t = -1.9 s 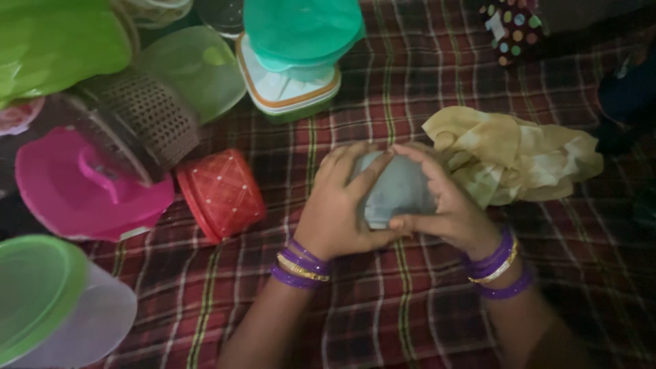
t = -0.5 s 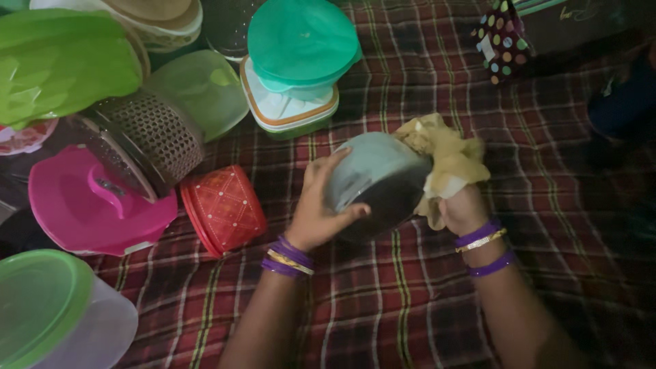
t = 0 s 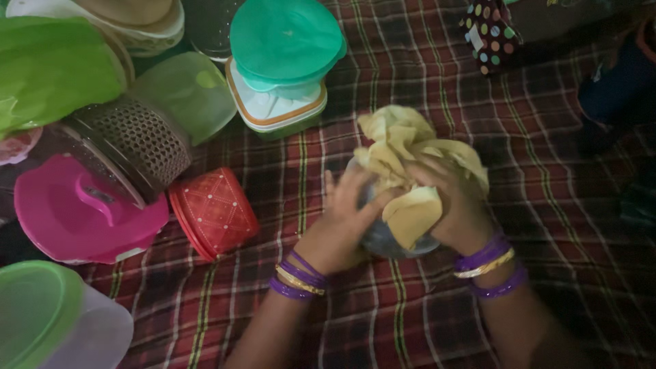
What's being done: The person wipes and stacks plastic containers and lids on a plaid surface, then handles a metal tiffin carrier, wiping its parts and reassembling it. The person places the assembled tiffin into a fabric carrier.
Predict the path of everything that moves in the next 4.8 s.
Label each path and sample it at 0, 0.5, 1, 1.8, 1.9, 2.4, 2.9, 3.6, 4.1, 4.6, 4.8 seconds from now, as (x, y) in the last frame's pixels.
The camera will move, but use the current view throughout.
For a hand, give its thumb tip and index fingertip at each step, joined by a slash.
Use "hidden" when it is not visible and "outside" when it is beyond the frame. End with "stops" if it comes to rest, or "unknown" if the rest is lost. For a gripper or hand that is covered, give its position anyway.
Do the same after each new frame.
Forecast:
translucent round container with grey lid: (392, 210) (358, 190) (388, 212) (356, 178) (357, 168) (360, 154) (359, 187) (399, 202) (364, 153) (426, 115) (426, 93)
yellow wiping cloth: (412, 169) (406, 170) (422, 197) (408, 152) (415, 148) (451, 156) (428, 173) (445, 160) (492, 167) stops
left hand: (369, 251)/(399, 192) (332, 179)/(319, 159) (392, 258)/(367, 162) (365, 210)/(314, 143) (370, 205)/(304, 143) (349, 207)/(358, 166) (310, 163)/(313, 150) (369, 204)/(355, 160) (319, 174)/(298, 149) (360, 193)/(340, 162) (360, 195)/(345, 167)
right hand: (405, 203)/(410, 166) (396, 201)/(409, 149) (421, 185)/(410, 165) (387, 188)/(399, 147) (391, 177)/(412, 139) (469, 153)/(477, 125) (424, 202)/(433, 166) (441, 166)/(452, 143) (423, 163)/(425, 139) (450, 136)/(430, 136) (445, 111)/(421, 113)

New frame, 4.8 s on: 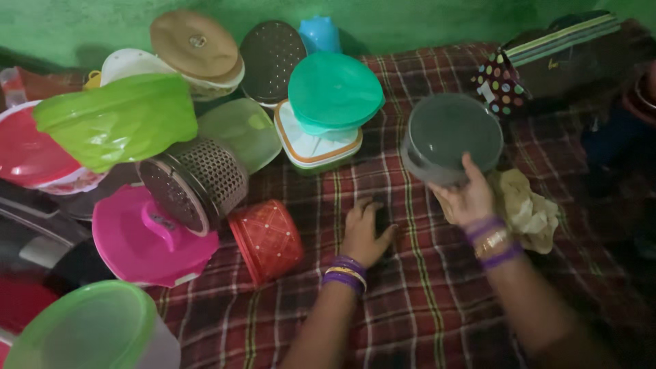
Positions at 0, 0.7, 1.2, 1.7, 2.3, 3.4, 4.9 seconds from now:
translucent round container with grey lid: (452, 139) (388, 72) stops
yellow wiping cloth: (526, 209) (526, 209) (526, 209) (535, 199) (544, 239) stops
navy fabric tiffin carrier with orange trim: (623, 125) (623, 125) (567, 139) (572, 138) (572, 138) (553, 145) (419, 214)
steel tiffin bowl: hidden hidden hidden hidden hidden (491, 153) (368, 202)
left hand: (393, 229)/(379, 204) (387, 223)/(376, 202) (385, 225)/(376, 204) (386, 224)/(378, 207) (388, 222)/(382, 204) (390, 230)/(387, 212) (361, 234)/(351, 205)
right hand: (468, 155)/(445, 156) (414, 106)/(418, 103) (531, 166)/(583, 125) (618, 193)/(615, 164) (601, 336)/(555, 224) (541, 133)/(566, 118) (467, 235)/(462, 166)

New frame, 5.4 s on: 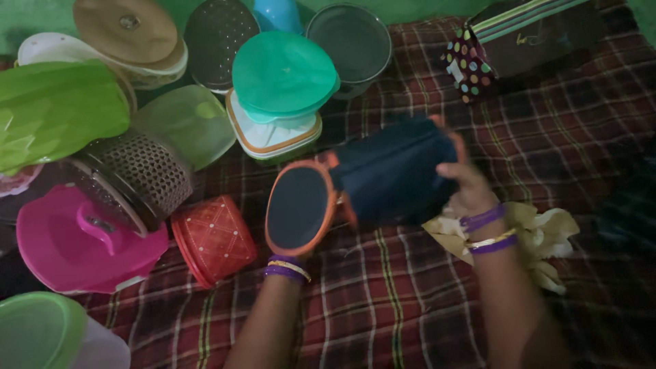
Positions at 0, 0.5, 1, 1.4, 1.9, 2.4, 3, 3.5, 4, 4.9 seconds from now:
yellow wiping cloth: (528, 236) (528, 236) (528, 236) (528, 236) (528, 236) (528, 236) (528, 236) (528, 236) (484, 208) (519, 155)
navy fabric tiffin carrier with orange trim: (381, 176) (586, 90) (515, 115) stops
red patterned plastic container: (214, 240) (214, 240) (214, 240) (214, 240) (214, 240) (214, 240) (181, 254) (192, 255) stops
tiffin wire clamp frame: hidden (334, 181) (354, 206) (346, 205) (333, 210) (328, 220) (373, 210) (393, 205) (251, 234) (251, 234)
steel tiffin bowl: hidden (373, 164) (366, 204) (362, 227) (341, 232) (345, 220) stops
steel tiffin bowl: hidden (348, 173) (356, 206) (363, 218) (344, 223) (342, 207) (342, 207) (342, 207) (328, 189) (352, 200)
steel tiffin bowl: hidden (322, 185) (342, 210) (361, 208) (344, 214) (340, 193) (340, 193) (340, 193) (312, 168) (352, 151)
steel tiffin bowl: (309, 190) (294, 196) (319, 215) (356, 191) (341, 198) (337, 174) (337, 174) (337, 174) (294, 142) (311, 140)
round steel tiffin lid: hidden (279, 202) (306, 216) (354, 175) (340, 184) (336, 157) (336, 157) (336, 157) (286, 129) (284, 146)
left hand: (314, 204)/(308, 182) (302, 207)/(277, 171) (351, 249)/(310, 177) (370, 242)/(337, 173) (349, 232)/(313, 185) (288, 199)/(255, 167) (236, 198)/(237, 177) (271, 179)/(255, 170) (336, 197)/(264, 163) (363, 231)/(317, 161)
right hand: (441, 172)/(439, 132) (607, 142)/(585, 128) (382, 197)/(373, 153) (393, 203)/(390, 155) (378, 207)/(386, 174) (418, 178)/(423, 135) (455, 185)/(446, 155) (441, 182)/(465, 134) (495, 183)/(491, 169) (547, 150)/(561, 137)

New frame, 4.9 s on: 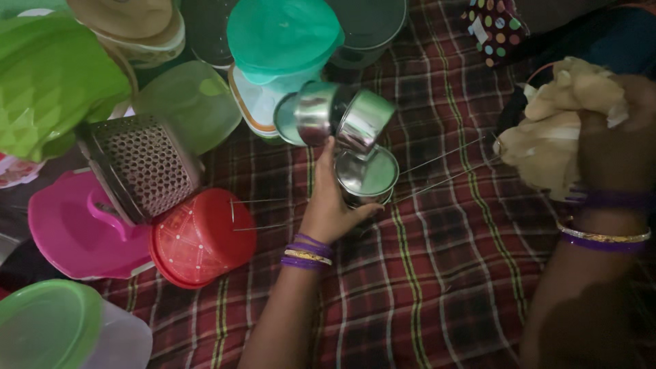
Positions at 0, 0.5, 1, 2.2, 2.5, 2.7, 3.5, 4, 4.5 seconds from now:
yellow wiping cloth: (556, 123) (570, 111) (526, 124) (333, 184) (346, 190) (340, 209) (405, 155) (386, 177) (406, 148)
steel tiffin bowl: (366, 177) (360, 181) (340, 166) (339, 192) (336, 186) (335, 170) (346, 191) (326, 165) (380, 197)
steel tiffin bowl: (364, 121) (422, 161) stops
steel tiffin bowl: (320, 113) (318, 149) stops
round steel tiffin lid: (290, 120) (303, 143) stops
round steel tiffin lid: (343, 115) (366, 147) stops
round steel tiffin lid: (367, 169) (364, 166) (338, 152) hidden hidden hidden (347, 144) (284, 126) (354, 144)
left hand: (378, 210)/(327, 137) (368, 201)/(341, 149) (346, 192)/(300, 141) (375, 219)/(354, 164) (365, 210)/(344, 160) (350, 189)/(330, 144) (321, 220)/(339, 162) (364, 205)/(291, 146) (385, 240)/(363, 165)
right hand: (589, 117)/(606, 100) (581, 118)/(608, 97) (579, 116)/(628, 81) (356, 228)/(367, 156) (352, 228)/(359, 169) (365, 227)/(358, 189) (403, 158)/(408, 126) (393, 202)/(356, 172) (427, 151)/(399, 135)

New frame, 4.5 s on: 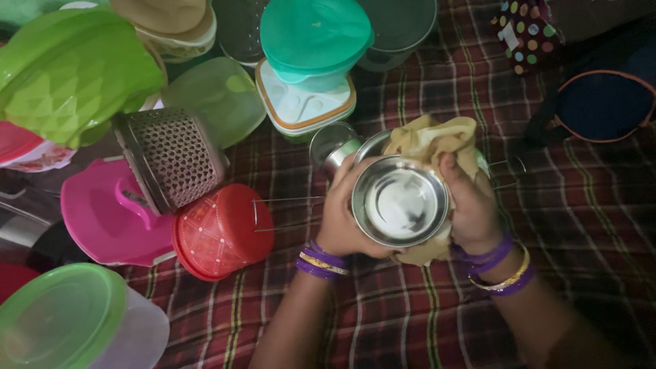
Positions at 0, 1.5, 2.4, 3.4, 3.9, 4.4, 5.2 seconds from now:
yellow wiping cloth: (439, 154) (442, 174) (403, 192) (401, 292) stops
steel tiffin bowl: (400, 201) (360, 185) (319, 156) (321, 158) (321, 155) (324, 152) (392, 197)
round steel tiffin lid: (375, 146) (386, 179) (306, 150) (316, 152) (314, 150) (312, 148) (392, 195)
round steel tiffin lid: hidden hidden hidden (373, 198) (422, 166) (377, 200) hidden
left hand: (402, 245)/(383, 167) (378, 226)/(334, 140) (333, 174)/(274, 144) (346, 176)/(287, 144) (342, 172)/(284, 142) (340, 170)/(283, 141) (392, 238)/(378, 167)
right hand: (452, 156)/(422, 139) (453, 197)/(433, 178) (380, 234)/(375, 220) (390, 236)/(386, 215) (426, 172)/(431, 167) (392, 238)/(391, 232) (417, 225)/(400, 169)

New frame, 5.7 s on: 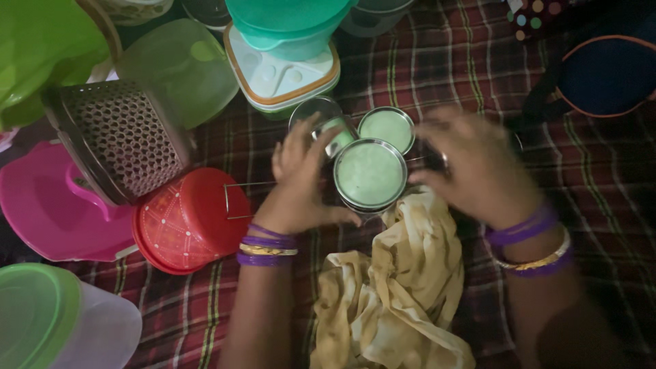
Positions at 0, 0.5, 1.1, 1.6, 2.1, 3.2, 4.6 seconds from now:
steel tiffin bowl: (443, 152) (453, 122) (367, 170) (377, 185) stops
steel tiffin bowl: (337, 136) (337, 136) (326, 142) (297, 111) (376, 157) (283, 99) (368, 142)
round steel tiffin lid: (386, 128) (386, 128) (386, 128) (386, 128) hidden (359, 163) hidden
left hand: (357, 225)/(339, 129) (357, 195)/(329, 130) (323, 158)/(309, 136) (304, 147)/(285, 134) (370, 201)/(360, 183) (303, 153)/(274, 149) (310, 151)/(303, 135)
right hand: (412, 179)/(416, 128) (438, 157)/(463, 83) (385, 196)/(376, 167) (393, 185)/(385, 144) (406, 156)/(408, 144) (407, 193)/(399, 177) (420, 173)/(431, 93)

